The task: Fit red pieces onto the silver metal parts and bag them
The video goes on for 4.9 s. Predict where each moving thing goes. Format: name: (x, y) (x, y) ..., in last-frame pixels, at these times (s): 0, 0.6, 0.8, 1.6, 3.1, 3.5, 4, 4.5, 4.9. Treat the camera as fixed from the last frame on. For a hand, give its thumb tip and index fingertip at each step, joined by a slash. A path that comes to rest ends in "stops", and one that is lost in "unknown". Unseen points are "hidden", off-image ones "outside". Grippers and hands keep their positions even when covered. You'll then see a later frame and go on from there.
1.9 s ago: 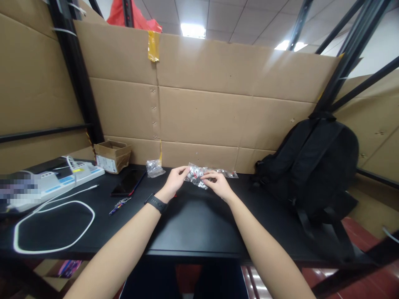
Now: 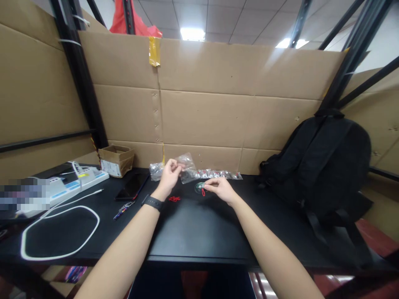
clear plastic bag: (186, 167) (162, 167) (159, 172) stops
round silver metal part: (200, 188) (200, 189) (198, 190) (200, 190) (202, 199) (204, 177) (206, 179) (207, 180) (217, 181)
round silver metal part: (200, 189) (200, 190) (198, 192) (200, 192) (203, 205) (204, 199) stops
small red band: (203, 192) (204, 193) (202, 195) (203, 195) (203, 200) (208, 177) (204, 181) (203, 182) (183, 187)
left hand: (183, 167)/(178, 165) (158, 169)/(159, 167) (157, 171)/(159, 168) (167, 177)/(167, 175) (193, 187)/(194, 187) (201, 182)/(202, 184) (205, 184)/(206, 184) (200, 182)/(201, 182) (180, 185)/(180, 186)
right hand: (204, 186)/(203, 187) (204, 188)/(203, 188) (203, 190)/(202, 189) (203, 189)/(202, 190) (204, 203)/(201, 201) (208, 179)/(207, 182) (206, 183)/(207, 183) (201, 187)/(204, 175) (214, 188)/(215, 180)

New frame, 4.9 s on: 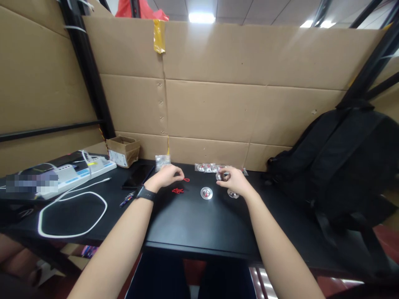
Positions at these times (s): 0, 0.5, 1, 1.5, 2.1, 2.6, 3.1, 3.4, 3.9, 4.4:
round silver metal part: (221, 176) (231, 187) (231, 190) (232, 194) (232, 194) (232, 194) hidden hidden hidden hidden
round silver metal part: (206, 194) (206, 194) (208, 193) (207, 190) (210, 178) (232, 184) (230, 191) stops
small red band: (186, 180) (179, 187) hidden hidden hidden hidden hidden hidden hidden hidden
small red band: (206, 194) (206, 194) hidden hidden (205, 176) (178, 183) (178, 189) hidden hidden hidden
left hand: (184, 178)/(183, 179) (178, 185)/(179, 185) (209, 196)/(208, 197) (206, 190)/(204, 194) (205, 181)/(204, 179) (177, 183)/(176, 180) (177, 180)/(179, 182) (179, 180)/(180, 182) (183, 179)/(184, 181) (186, 179)/(187, 181)
right hand: (218, 183)/(218, 175) (232, 195)/(229, 183) (233, 199)/(227, 187) (222, 184)/(222, 177) (204, 187)/(204, 174) (231, 191)/(229, 182) (232, 199)/(228, 187) (221, 183)/(219, 176) (210, 173)/(204, 163) (209, 180)/(205, 173)

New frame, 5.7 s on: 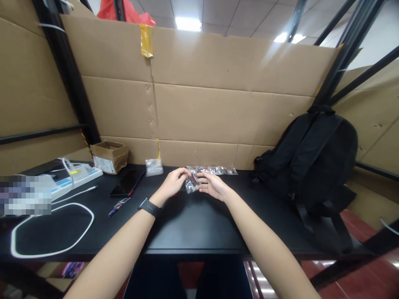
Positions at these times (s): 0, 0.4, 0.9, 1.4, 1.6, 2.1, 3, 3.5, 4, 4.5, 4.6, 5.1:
clear plastic bag: (192, 182) (194, 185) (198, 176) (199, 173) (200, 173) (198, 174) (199, 171) (194, 175) (197, 176) (196, 178) (194, 178) (196, 171)
round silver metal part: (193, 181) (196, 183) (198, 176) (199, 175) (200, 176) (198, 176) (199, 192) stops
round silver metal part: (193, 183) (196, 184) (198, 177) (199, 175) (200, 176) (197, 177) (197, 192) stops
left hand: (187, 175)/(191, 177) (192, 180)/(193, 180) (191, 177)/(193, 175) (195, 178)/(198, 178) (198, 182)/(201, 178) (195, 178)/(196, 180) (198, 179)/(197, 174) (190, 174)/(186, 165) (192, 179)/(192, 179) (186, 184)/(194, 173) (186, 182)/(193, 171) (194, 181)/(199, 178)
right hand: (201, 173)/(197, 176) (197, 180)/(198, 181) (204, 173)/(204, 172) (204, 173)/(204, 171) (205, 172)/(205, 170) (203, 174)/(204, 172) (205, 172)/(210, 171) (200, 178)/(201, 173) (202, 180)/(199, 170) (203, 178)/(207, 165) stops

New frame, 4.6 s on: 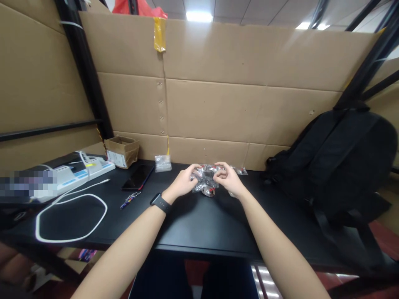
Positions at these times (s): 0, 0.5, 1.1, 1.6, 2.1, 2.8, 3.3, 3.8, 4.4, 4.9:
clear plastic bag: (205, 177) (207, 170) (165, 162) stops
round silver metal part: (208, 191) (208, 191) (208, 191) (208, 191) (209, 190) (213, 173) (219, 175) (234, 185) (234, 192) hidden
small red band: hidden (213, 190) (213, 190) (213, 190) (212, 189) (207, 177) (200, 174) (182, 187) hidden hidden
left hand: (195, 180)/(203, 169) (204, 180)/(209, 177) (162, 167)/(164, 168) (169, 172)/(170, 169) (183, 172)/(187, 166) (207, 180)/(208, 178) (198, 173)/(199, 173) (183, 186)/(184, 185) (209, 188)/(208, 192) (206, 190)/(203, 194)
right hand: (214, 178)/(216, 166) (212, 174)/(217, 167) (216, 173)/(218, 166) (216, 173)/(217, 167) (210, 197)/(205, 185) (207, 181)/(208, 170) (215, 182)/(213, 171) (236, 191)/(232, 182) (234, 200)/(230, 186) (216, 190)/(213, 177)

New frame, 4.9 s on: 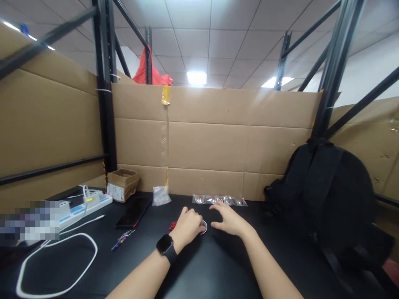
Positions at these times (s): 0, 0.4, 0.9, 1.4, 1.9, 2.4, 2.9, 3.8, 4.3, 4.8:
clear plastic bag: hidden hidden hidden hidden (198, 200) (198, 200) (198, 200) (198, 200) (198, 200) (196, 212)
round silver metal part: (203, 227) (202, 226) (205, 224) (204, 214) (231, 219) (232, 228) (233, 228) stops
small red band: hidden hidden (207, 226) (200, 213) (178, 223) (178, 226) hidden hidden hidden hidden
left hand: (203, 226)/(199, 231) (203, 223)/(201, 230) (202, 224)/(206, 221) (201, 215)/(202, 211) (176, 221)/(179, 214) (179, 225)/(182, 220) (170, 210)/(166, 200) (172, 210)/(168, 202) (171, 209)/(166, 206) (178, 210)/(176, 205)
right hand: (213, 225)/(209, 211) (210, 221)/(207, 205) (209, 234)/(204, 215) (202, 226)/(201, 211) (231, 226)/(230, 217) (234, 237)/(230, 224) (206, 227)/(204, 215) (190, 213)/(192, 207) (190, 209)/(193, 201) (200, 219)/(195, 206)

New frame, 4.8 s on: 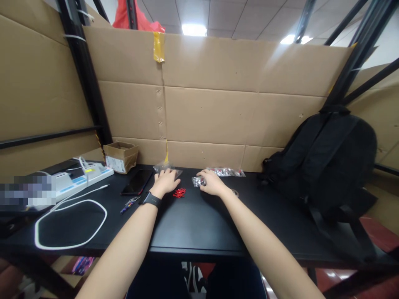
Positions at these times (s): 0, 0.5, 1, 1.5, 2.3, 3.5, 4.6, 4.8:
clear plastic bag: (198, 181) (196, 181) (198, 181) (199, 182) (201, 183) (208, 185) (213, 168) (204, 165)
round silver parts with red bands: (199, 181) (196, 181) (199, 181) (200, 182) (202, 183) (210, 189) (213, 187) (213, 187)
left hand: (180, 179)/(178, 175) (191, 184)/(193, 180) (195, 180)/(195, 178) (196, 180)/(196, 180) (198, 182)/(197, 183) (199, 198)/(202, 196) (205, 185)/(204, 177) (200, 173)/(195, 167)
right hand: (201, 187)/(197, 176) (200, 184)/(197, 181) (201, 183)/(200, 184) (202, 182)/(201, 185) (202, 179)/(200, 183) (212, 174)/(208, 176) (225, 161)/(223, 162) (215, 166)/(218, 166)

